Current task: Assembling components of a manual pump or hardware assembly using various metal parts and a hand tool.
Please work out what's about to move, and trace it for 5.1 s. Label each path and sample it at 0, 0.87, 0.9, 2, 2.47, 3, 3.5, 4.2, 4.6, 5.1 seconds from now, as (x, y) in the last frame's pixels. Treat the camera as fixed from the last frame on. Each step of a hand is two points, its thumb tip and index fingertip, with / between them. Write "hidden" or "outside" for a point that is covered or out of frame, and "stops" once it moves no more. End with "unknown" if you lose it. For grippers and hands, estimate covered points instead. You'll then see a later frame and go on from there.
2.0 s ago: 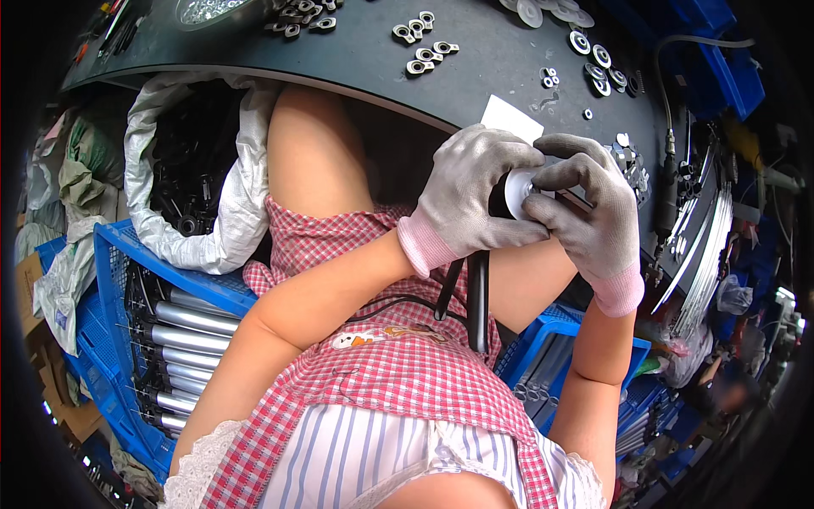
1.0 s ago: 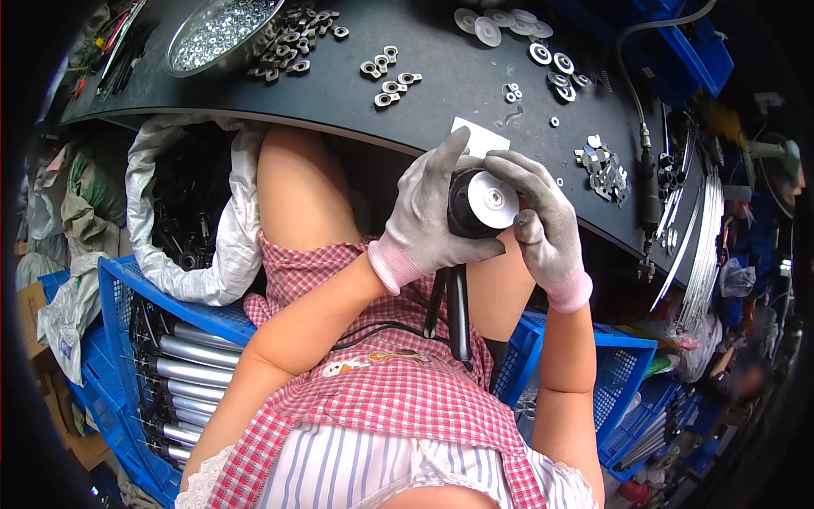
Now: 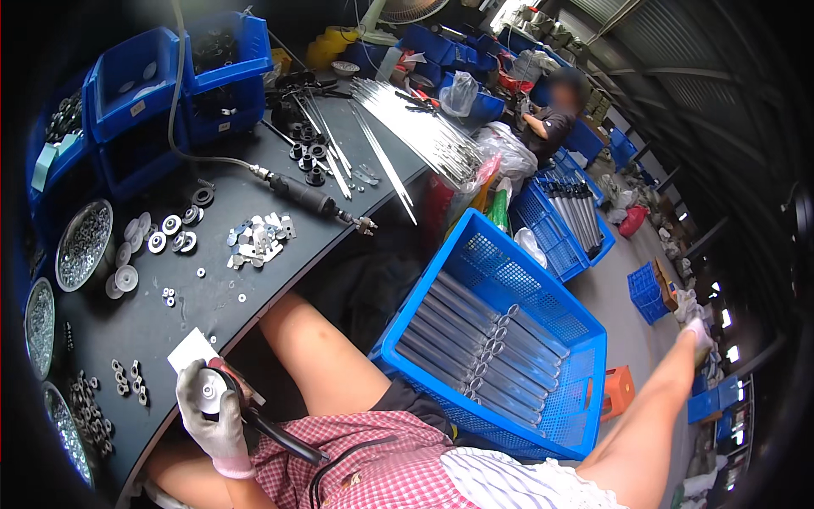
black caulking gun handle with plunger rod: (221, 397) (226, 402) (223, 403) (223, 428) (234, 398) (237, 387) (549, 283) (395, 245) (323, 279) (366, 409)
left hand: (235, 392)/(189, 361) (246, 404)/(168, 373) (243, 407)/(167, 376) (246, 414)/(159, 399) (273, 388)/(172, 368) (269, 380)/(177, 369) (375, 412)/(354, 396) (271, 431)/(219, 390) (301, 427)/(305, 432) outside
right hand: (696, 315)/(702, 330) (586, 197)/(580, 188) (550, 204)/(542, 194) (220, 412)/(197, 389) (229, 367)/(191, 341) (284, 417)/(253, 390) (501, 289)/(494, 301) (354, 312)/(361, 308) (339, 366)/(348, 339) (466, 257)/(412, 223)

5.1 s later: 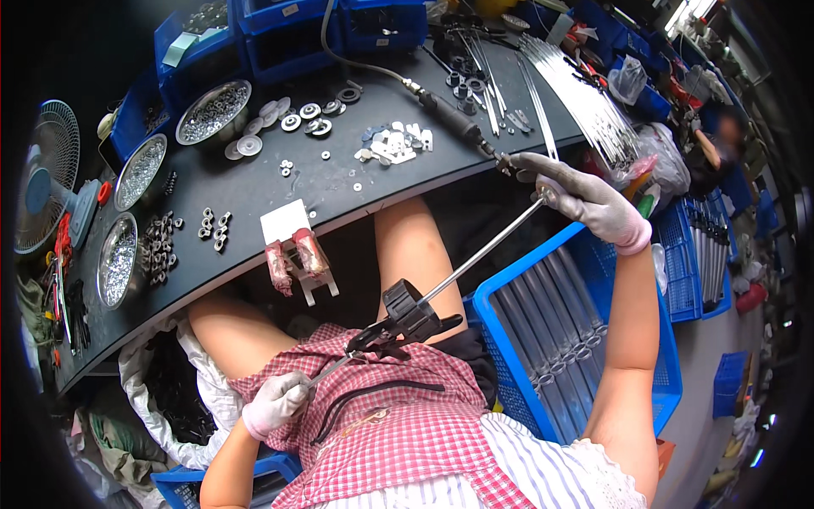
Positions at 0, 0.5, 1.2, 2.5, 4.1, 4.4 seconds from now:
black caulking gun handle with plunger rod: (404, 318) (418, 337) (325, 317) (377, 304) (399, 275) (386, 269)
silver aluminium barrel tube: hidden hidden (481, 338) (620, 195) (525, 184) (500, 147)
left hand: (306, 388)/(310, 395) (310, 394)/(298, 405) (303, 384)/(298, 387) (292, 364)/(292, 361) (300, 344)/(301, 346) (308, 353)/(311, 361)
right hand: (568, 199)/(528, 155) (575, 205)/(557, 228) (481, 359)/(497, 344) (668, 200)/(646, 173) (517, 228)/(483, 175) (467, 219)/(423, 166)

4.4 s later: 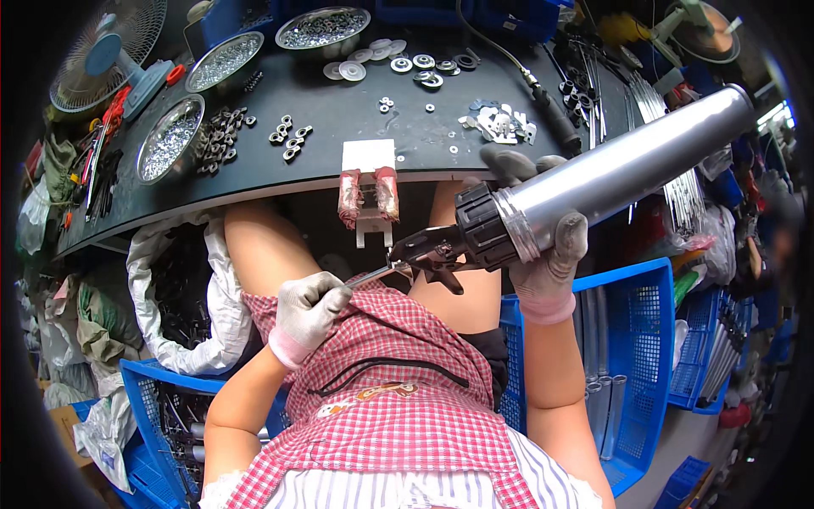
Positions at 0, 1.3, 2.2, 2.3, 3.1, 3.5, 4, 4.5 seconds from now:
black caulking gun handle with plunger rod: (455, 239) (394, 269) (329, 252) (255, 239) (154, 292) (132, 306) (253, 301) (250, 294)
silver aluminium barrel tube: (623, 168) (464, 123) (242, 84) (157, 102) (75, 209) (62, 237) (415, 183) (441, 231)
black ribbed end cap: hidden hidden hidden hidden hidden hidden (638, 205) (604, 208)
left hand: (344, 293)/(343, 303) (429, 289)/(399, 210) (318, 262)/(279, 174) (172, 240)/(233, 168) (142, 248)/(104, 200) (132, 254)/(107, 222) (259, 292)/(248, 229) (259, 300)/(260, 240)
right hand: (582, 219)/(545, 153) (393, 255)/(385, 235) (587, 227)/(579, 226) (607, 219)/(604, 235) (492, 277)/(492, 275) (480, 281)/(475, 274) (637, 207)/(619, 187) (646, 208)/(578, 176)

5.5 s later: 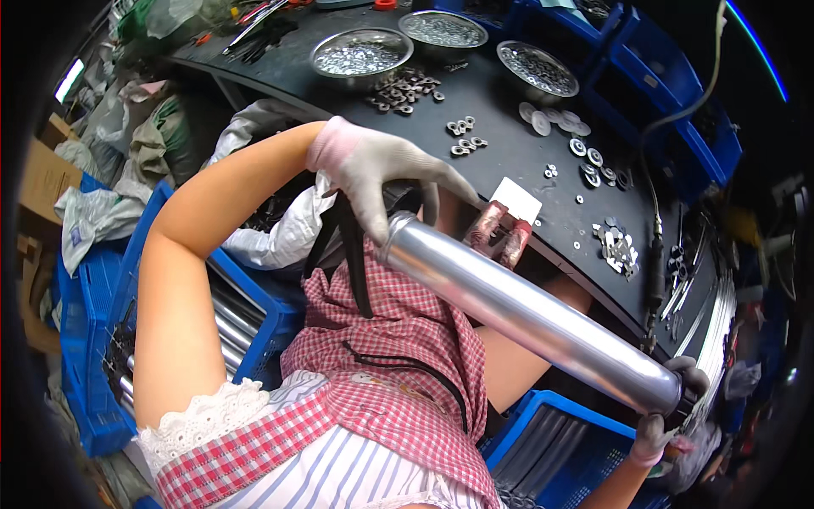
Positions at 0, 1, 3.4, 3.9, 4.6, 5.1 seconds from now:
black caulking gun handle with plunger rod: (362, 219) (360, 212) (192, 94) (178, 110) (218, 86) (227, 75)
silver aluminium barrel tube: (528, 312) (541, 305) (396, 236) (400, 225) (365, 208) (366, 216)
black ribbed end cap: (682, 400) (685, 408) (572, 353) (564, 315) (518, 327) (498, 349)
left hand: (372, 251)/(464, 190) (376, 252)/(461, 195) (168, 130)/(240, 69) (167, 156)/(225, 85) (188, 125)/(260, 72) (202, 107)/(264, 62)
right hand: (651, 409)/(694, 367) (655, 427)/(701, 378) (499, 387)/(589, 314) (570, 351)/(575, 270) (504, 351)/(542, 296) (511, 342)/(495, 312)

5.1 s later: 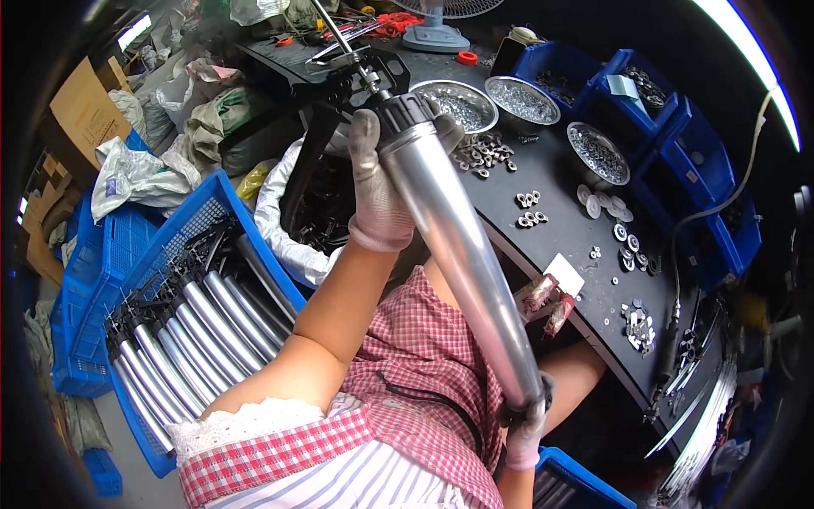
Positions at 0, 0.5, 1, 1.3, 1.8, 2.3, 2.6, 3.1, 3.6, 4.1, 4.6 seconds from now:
black caulking gun handle with plunger rod: (375, 95) (374, 99) (380, 115) (381, 108) (406, 108) (407, 99) (364, 81) (396, 88) (448, 93) (622, 174) (675, 230)
silver aluminium barrel tube: (464, 267) (474, 272) (477, 278) (487, 272) (470, 280) (480, 281) (444, 282) (461, 283) (461, 284) (532, 333) (549, 375)
black ribbed end cap: (528, 406) (532, 418) (541, 419) (557, 414) (520, 426) (536, 434) (484, 396) (506, 398) (466, 400) (457, 439) (466, 451)
left hand: (343, 115)/(411, 99) (336, 131)/(415, 95) (355, 141)/(432, 113) (352, 140)/(437, 104) (356, 146)/(436, 115) (362, 113)/(433, 107) (318, 125)/(399, 77) (327, 109)/(412, 76) (423, 69)/(465, 61) (561, 134)/(664, 166) (678, 166)/(705, 148)
right hand: (544, 400)/(530, 374) (570, 408)/(533, 384) (566, 418)/(551, 392) (536, 420)/(564, 398) (547, 416)/(545, 381) (494, 439)/(573, 419) (510, 378)/(484, 371) (516, 382)/(510, 372) (453, 402)/(470, 341) (790, 200)/(776, 166) unknown

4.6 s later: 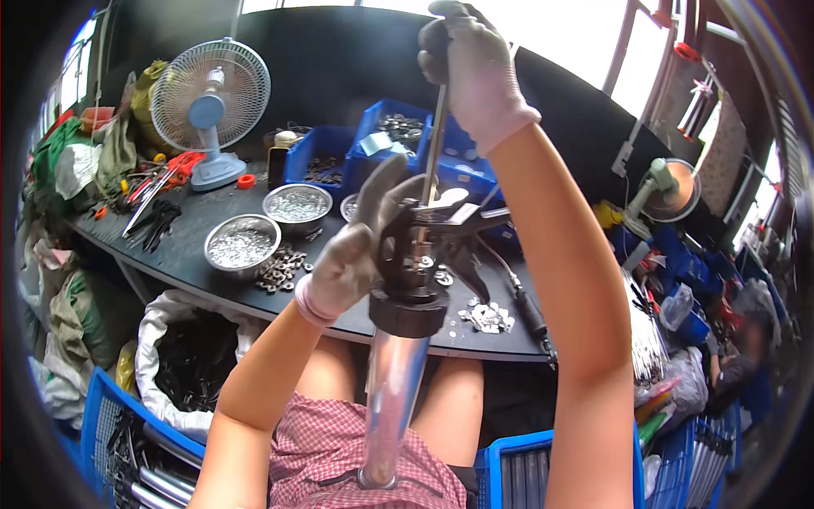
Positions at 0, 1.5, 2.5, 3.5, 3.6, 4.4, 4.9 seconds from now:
black caulking gun handle with plunger rod: (417, 255) (404, 284) hidden hidden hidden hidden hidden
silver aluminium barrel tube: (389, 405) (376, 403) (136, 493) hidden hidden hidden hidden
black ribbed end cap: (376, 484) (361, 462) outside hidden hidden hidden hidden
black caulking gun trigger frame: hidden hidden hidden hidden hidden (237, 325) (263, 347)
left hand: (373, 223)/(421, 174) (376, 205)/(449, 213) unknown
right hand: (444, 3)/(422, 10) (416, 162)/(414, 186) unknown

